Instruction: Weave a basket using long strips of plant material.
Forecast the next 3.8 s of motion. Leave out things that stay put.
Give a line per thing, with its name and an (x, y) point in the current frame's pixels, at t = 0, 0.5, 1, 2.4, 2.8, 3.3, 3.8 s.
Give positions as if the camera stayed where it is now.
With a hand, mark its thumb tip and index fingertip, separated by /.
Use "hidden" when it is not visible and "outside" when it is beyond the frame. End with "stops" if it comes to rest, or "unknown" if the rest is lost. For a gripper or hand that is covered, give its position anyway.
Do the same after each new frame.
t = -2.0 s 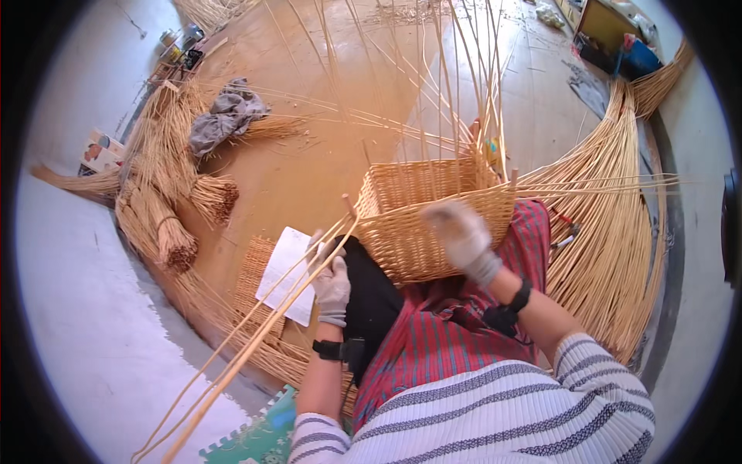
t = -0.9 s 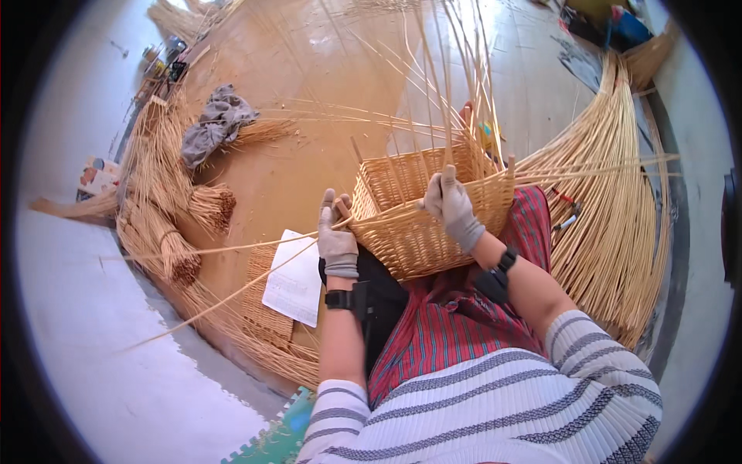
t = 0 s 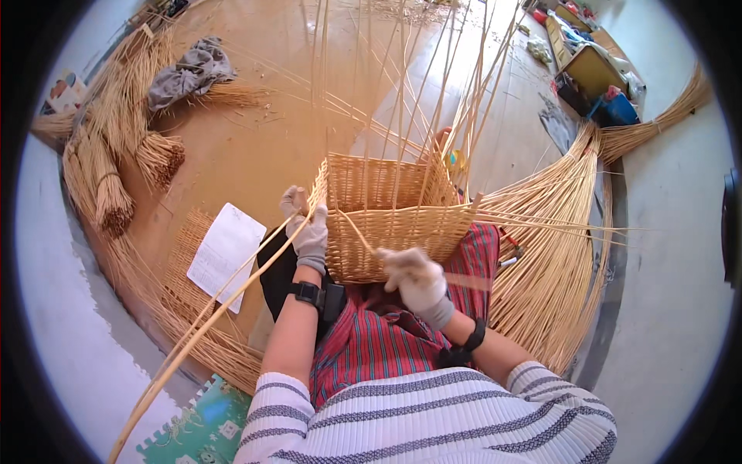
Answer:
partly woven wicker basket: (392, 217) (385, 218) (374, 218) (378, 210) (378, 206) (388, 217) (385, 224)
left hand: (319, 205)/(300, 194) (374, 198)/(369, 210) (411, 231)/(425, 194) (312, 230)/(308, 223) (293, 217)/(288, 208) (314, 195)/(314, 199) (295, 186)/(287, 183)
right hand: (395, 258)/(395, 255) (421, 179)/(436, 156) (447, 176)/(454, 156) (290, 315)/(294, 304) (214, 235)/(216, 230) (264, 130)/(264, 142) (413, 208)/(393, 210)

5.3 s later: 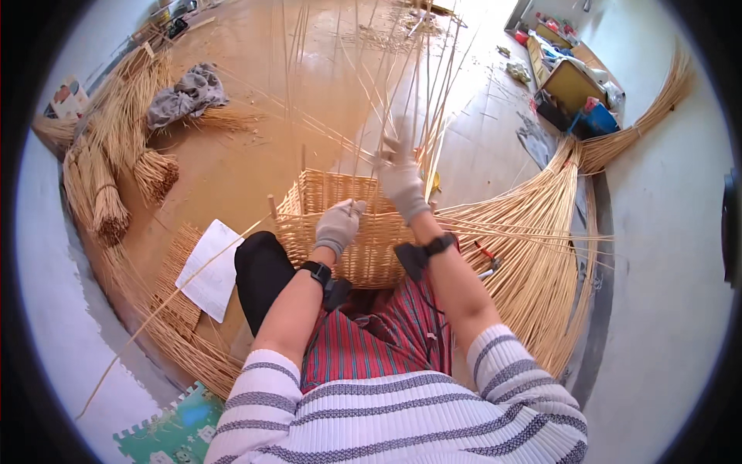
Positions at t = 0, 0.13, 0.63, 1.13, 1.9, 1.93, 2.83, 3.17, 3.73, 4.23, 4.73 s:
partly woven wicker basket: (351, 227) (354, 228) (349, 226) (351, 226) (355, 219) (353, 218) (352, 215) stops
left hand: (365, 211)/(355, 208) (370, 205)/(355, 191) (405, 200)/(397, 193) (415, 212)/(408, 217) (416, 231)/(426, 204) (415, 231)/(426, 204) (395, 200)/(386, 183) (449, 200)/(448, 171) (285, 210)/(273, 197) (291, 211)/(286, 191) (277, 163)/(292, 174)
right hand: (393, 171)/(393, 146) (440, 206)/(442, 195) (452, 215)/(457, 213) (484, 202)/(483, 195) (489, 199)/(499, 187) (490, 199)/(499, 186) (404, 213)/(424, 209) (416, 202)/(427, 201) (419, 166)/(432, 156) (239, 261)/(249, 254) (251, 269)/(263, 262)

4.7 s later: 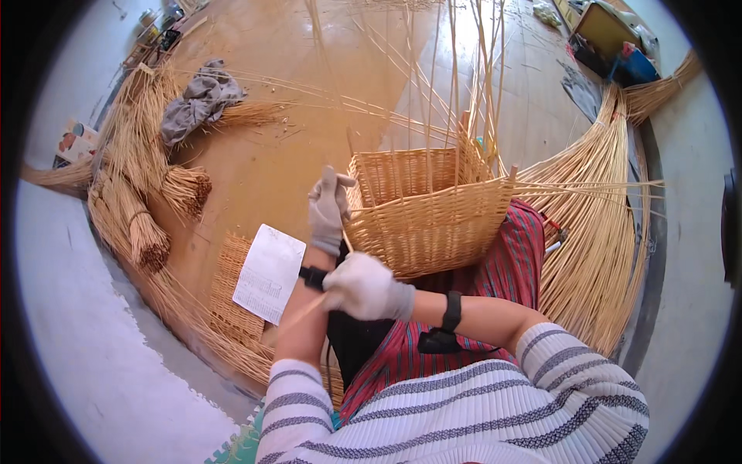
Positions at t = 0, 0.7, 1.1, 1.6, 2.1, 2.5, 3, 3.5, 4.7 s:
partly woven wicker basket: (427, 211) (429, 212) (426, 216) (420, 214) (429, 214) (413, 208) (422, 209) (422, 206) (491, 218)
left hand: (326, 169)/(346, 178) (356, 196)/(347, 201) (357, 197)/(341, 186) (401, 188)/(399, 194) (391, 188)/(380, 176) (448, 177)/(440, 181) (462, 187)/(452, 193) (461, 194)/(448, 188) (565, 262)/(574, 183)
right hand: (324, 305)/(336, 292) (358, 146)/(351, 127) (452, 203)/(452, 193) (415, 146)/(416, 106) (502, 188)/(505, 187) (477, 123)/(479, 93) (471, 202)/(484, 175) (478, 214)/(491, 189) (596, 231)/(577, 215)

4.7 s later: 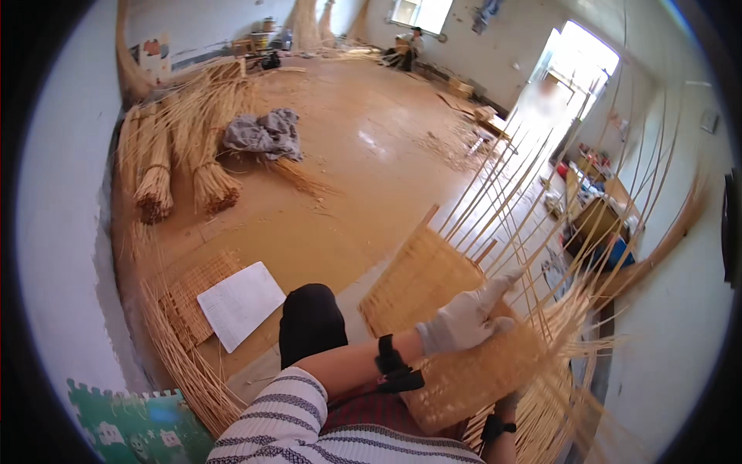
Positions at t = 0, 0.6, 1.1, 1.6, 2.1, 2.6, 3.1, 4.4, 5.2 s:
partly woven wicker basket: (452, 325) (413, 295) (403, 284) (398, 312) (406, 314) (399, 317) (389, 319) (405, 309) (399, 313)
left hand: (502, 327)/(515, 281) (381, 315)/(366, 278) (358, 318)/(357, 283) (376, 340)/(379, 310) (436, 305)/(448, 280) (431, 303)/(438, 280) (418, 307)/(418, 291) (382, 317)/(393, 292) (326, 302)/(328, 281)
right hand: (531, 367)/(517, 354) (440, 324)/(444, 317) (433, 316)/(445, 307) (423, 359)/(433, 351) (439, 320)/(452, 293) (435, 305)/(445, 306) (433, 291)/(450, 298) (439, 291)/(448, 302) (440, 301)/(451, 306)

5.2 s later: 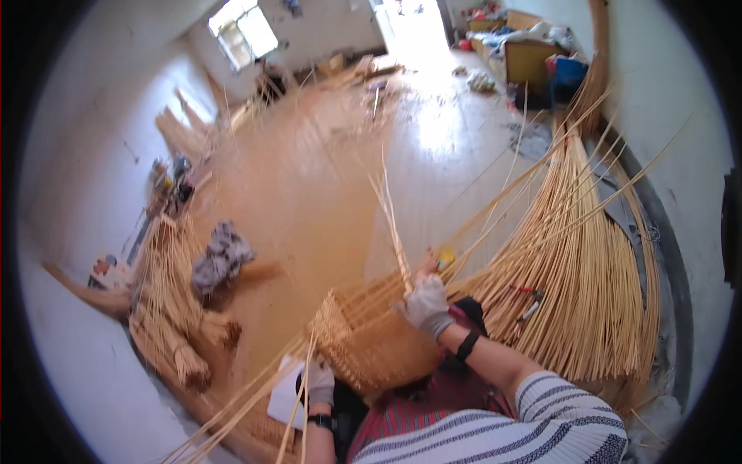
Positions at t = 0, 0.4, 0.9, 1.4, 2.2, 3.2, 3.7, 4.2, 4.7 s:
left hand: (323, 364)/(313, 348) (328, 368)/(315, 349) (355, 346)/(341, 334) (357, 331)/(354, 332) (360, 329)/(359, 330) (357, 328)/(359, 330) (363, 331)/(363, 330) (356, 337)/(357, 332) (354, 341)/(348, 331)
right hand: (396, 304)/(416, 295) (387, 335)/(386, 319) (395, 343)/(397, 344) (393, 312)/(401, 309) (310, 269)/(311, 261) (329, 288)/(313, 267) (394, 290)/(391, 270) (420, 309)/(419, 304) (417, 313)/(417, 307)

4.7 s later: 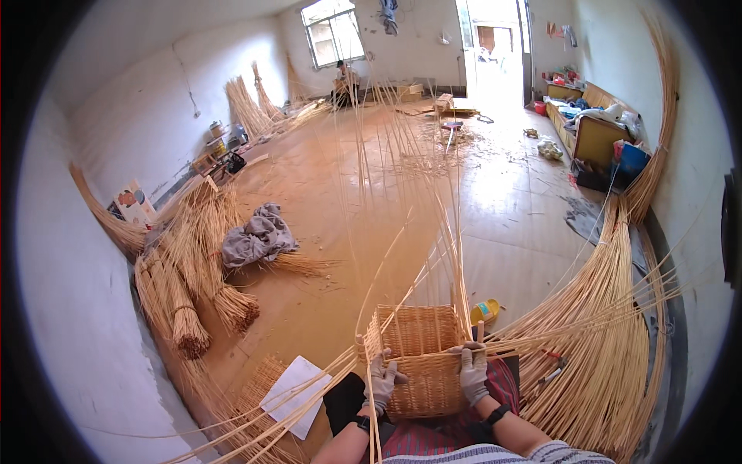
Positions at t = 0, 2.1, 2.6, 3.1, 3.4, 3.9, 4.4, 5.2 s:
left hand: (394, 363)/(389, 353) (429, 335)/(426, 340) (468, 339)/(463, 345) (474, 356)/(473, 330) (478, 355)/(471, 319) (476, 353)/(473, 318) (464, 339)/(459, 325) (490, 290)/(478, 274)
right hand: (465, 350)/(467, 345) (496, 335)/(497, 333) (484, 294)/(487, 266) (517, 317)/(523, 307) (512, 315)/(518, 310) (505, 321)/(511, 318) (446, 349)/(435, 343) (464, 321)/(475, 318)

